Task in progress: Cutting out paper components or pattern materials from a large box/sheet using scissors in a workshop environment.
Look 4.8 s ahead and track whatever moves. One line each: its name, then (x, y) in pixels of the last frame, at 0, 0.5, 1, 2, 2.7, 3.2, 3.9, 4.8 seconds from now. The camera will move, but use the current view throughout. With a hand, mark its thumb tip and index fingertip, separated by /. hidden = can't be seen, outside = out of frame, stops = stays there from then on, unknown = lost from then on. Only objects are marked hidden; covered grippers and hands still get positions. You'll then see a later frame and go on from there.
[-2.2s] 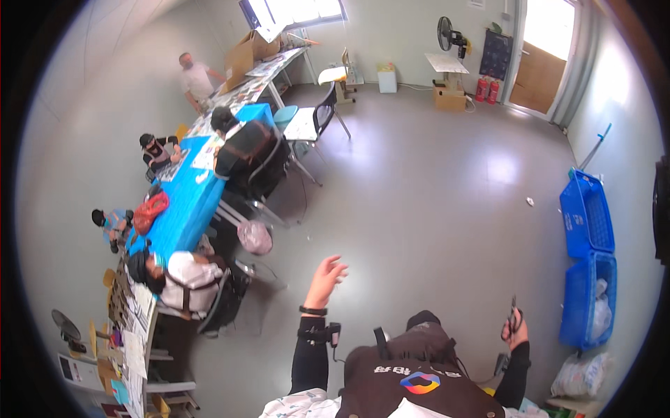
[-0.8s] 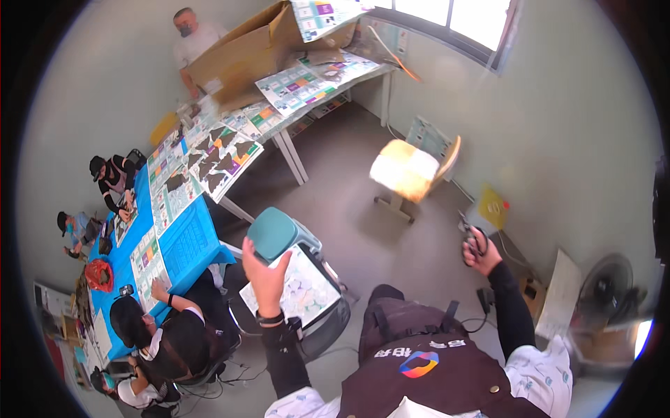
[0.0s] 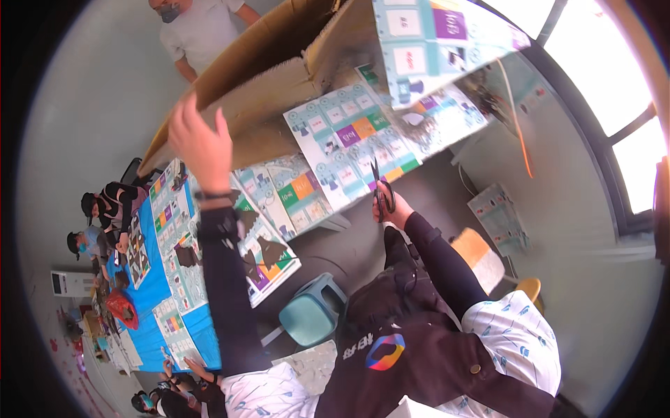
black scissors: (381, 189) (384, 156) (401, 180) (335, 125) (314, 128) (313, 119) (309, 117) (330, 117)
large cardboard box with yellow tape: (277, 84) (301, 119) (271, 110) (287, 96) (259, 60) (247, 63) (236, 69) (266, 50)
colorful printed paper sheet: (351, 141) (351, 141) (351, 141) (367, 131) (345, 71) (345, 71) (345, 71) (363, 120)
left hand: (223, 121)/(197, 106) (311, 137)/(304, 134) (290, 146)/(282, 145) (341, 184)/(343, 180) (186, 37)/(176, 36) (180, 43)/(169, 43) (183, 39)/(173, 39) (181, 14)/(169, 13)
right hand: (380, 184)/(379, 204) (386, 152)/(384, 173) (400, 168)/(394, 182) (329, 113)/(324, 132) (312, 113)/(308, 133) (316, 109)/(307, 125) (325, 105)/(316, 118) (337, 105)/(327, 124)

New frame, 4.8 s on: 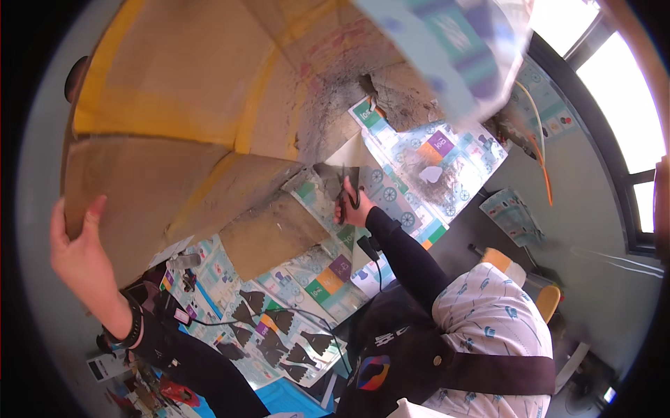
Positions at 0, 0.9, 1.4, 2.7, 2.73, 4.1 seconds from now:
black scissors: (344, 192) (354, 186) (359, 183) (411, 202) (422, 201) (424, 62)
large cardboard box with yellow tape: (236, 125) (139, 165) (113, 153) (271, 123) (279, 121) (239, 99)
colorful printed paper sheet: (393, 209) (405, 253) (403, 212) (386, 221) stops
left hand: (92, 195)/(77, 194) (89, 238)/(79, 241) (80, 227)/(71, 228) (163, 315)/(134, 321) (174, 308)/(145, 314) (91, 220)/(70, 222)
right hand: (349, 176)/(342, 201) (330, 179)/(326, 192) (353, 168)/(358, 179) (408, 199)/(408, 219) (419, 201)/(417, 219) (412, 71)/(418, 69)

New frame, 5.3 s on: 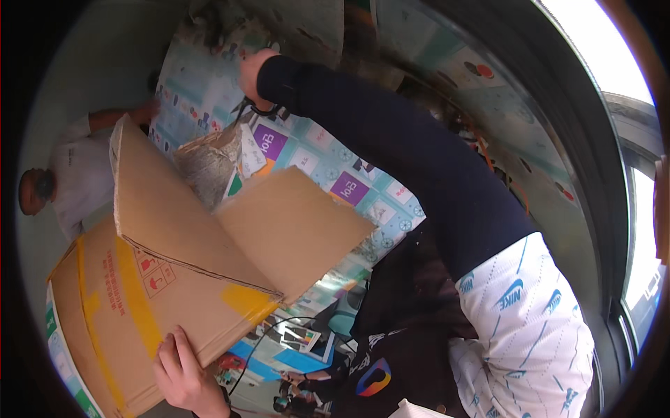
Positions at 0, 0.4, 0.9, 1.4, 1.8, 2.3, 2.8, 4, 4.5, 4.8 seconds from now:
black scissors: (254, 108) (204, 145) (262, 101) (266, 98) (251, 116) (254, 124) (250, 128) (244, 126) (247, 118) (245, 131)
large cardboard box with yellow tape: (183, 277) (185, 283) (184, 284) (169, 277) (168, 275) (167, 270) (165, 281) (177, 280) (178, 278) (177, 285)
left hand: (188, 352)/(179, 332) (191, 359)/(180, 338) (189, 346)/(183, 338) (189, 347)/(187, 341) (191, 347)/(188, 342) (195, 348)/(194, 340) (194, 357)/(194, 352) (191, 366)/(192, 361) (184, 355)/(182, 350) (182, 366)/(181, 362)
right hand: (269, 99)/(268, 90) (215, 119)/(208, 114) (274, 93)/(265, 80) (277, 98)/(257, 76) (264, 115)/(249, 95) (265, 112)/(258, 109) (262, 132)/(243, 115) (261, 122)/(253, 109) (253, 136)/(253, 133) (262, 134)/(249, 125)

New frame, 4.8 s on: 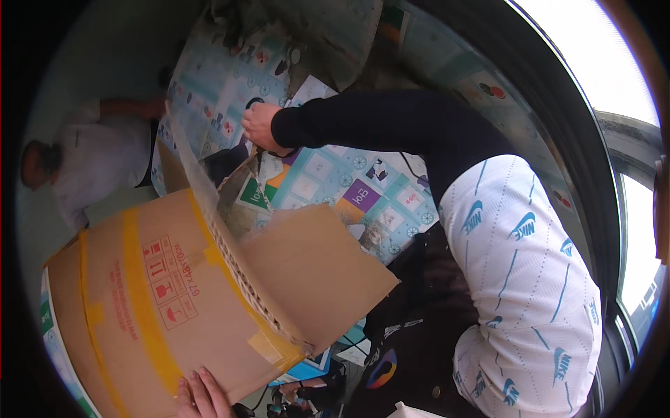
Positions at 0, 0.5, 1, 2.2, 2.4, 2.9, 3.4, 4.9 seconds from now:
black scissors: (258, 136) (265, 153) (281, 194) (364, 208) (378, 211) (287, 258) (274, 265) (272, 234)
large cardboard box with yellow tape: (194, 293) (193, 289) (193, 299) (206, 205) (194, 221) (179, 194) stops
colorful printed paper sheet: hidden hidden hidden (296, 260) (296, 260) (313, 258) (331, 259) (315, 252)
left hand: (203, 377)/(202, 373) (214, 372)/(213, 368) (240, 374)/(235, 373) (166, 336)/(164, 324) (174, 296)/(176, 292) (278, 275)/(277, 274) (357, 288)/(347, 276) (269, 264)/(271, 254)
right hand: (275, 139)/(262, 129) (278, 152)/(274, 146) (284, 186)/(290, 181) (366, 195)/(381, 186) (371, 214)/(389, 205) (277, 250)/(296, 264) (265, 255)/(276, 272) (263, 240)/(270, 246)

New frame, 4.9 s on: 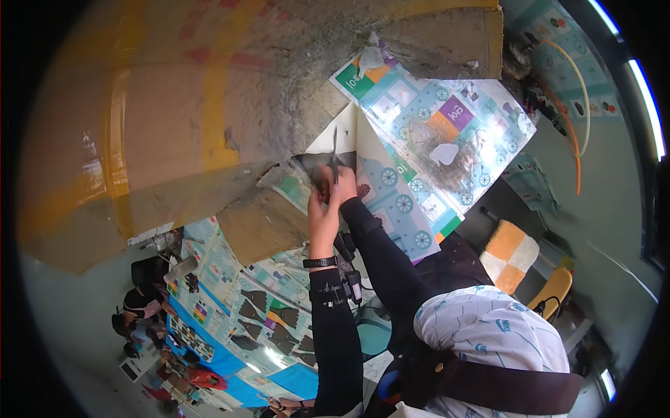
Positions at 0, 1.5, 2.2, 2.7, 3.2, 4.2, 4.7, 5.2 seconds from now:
black scissors: (335, 162) (339, 160) (338, 169) (335, 166) (333, 150) (348, 137) (344, 165) (338, 139)
colorful printed paper sheet: (383, 193) (384, 181) (385, 175) (383, 176) (385, 178) (382, 213) (384, 187) (393, 176)
left hand: (336, 186)/(330, 185) (321, 138)/(326, 152) (314, 133)/(312, 143) (311, 137)/(310, 148) (314, 142)/(314, 151) (314, 145)/(320, 148) (306, 137)/(309, 141) (312, 142)/(316, 147)
right hand: (323, 165)/(324, 182) (326, 160)/(326, 167) (328, 161)/(321, 187) (326, 152)/(320, 185) (324, 135)/(319, 160) (340, 122)/(346, 140) (339, 139)/(338, 176) (334, 120)/(326, 143)

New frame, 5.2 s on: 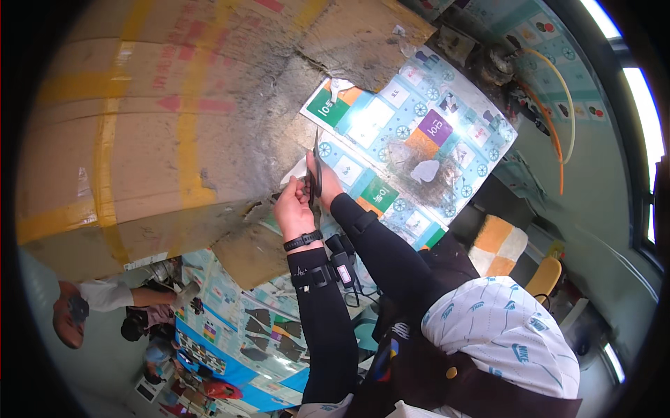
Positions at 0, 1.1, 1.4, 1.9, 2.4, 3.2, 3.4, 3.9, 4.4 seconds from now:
black scissors: (315, 170) (326, 164) (320, 168) (326, 176) (311, 163) (319, 155) (318, 160) (317, 143) (287, 157)
large cardboard box with yellow tape: (209, 115) (209, 115) (209, 115) (209, 115) (209, 115) (205, 103) (197, 111) (192, 120) (175, 142)
colorful printed paper sheet: (372, 201) (333, 239) stops
left hand: (290, 176)/(294, 181) (310, 202)/(294, 200) (299, 177)/(296, 171) (293, 169)/(287, 170) (297, 171)/(290, 173) (276, 172)/(265, 177) (270, 174)/(260, 179) (248, 180)/(239, 191) (249, 188)/(242, 196)
right hand: (309, 153)/(304, 174) (310, 152)/(320, 171) (307, 151)/(316, 171) (316, 156)/(322, 189) (297, 146)/(304, 174) (313, 132)/(314, 170) (311, 134)/(308, 172) (304, 132)/(311, 155) (288, 128)/(284, 152)

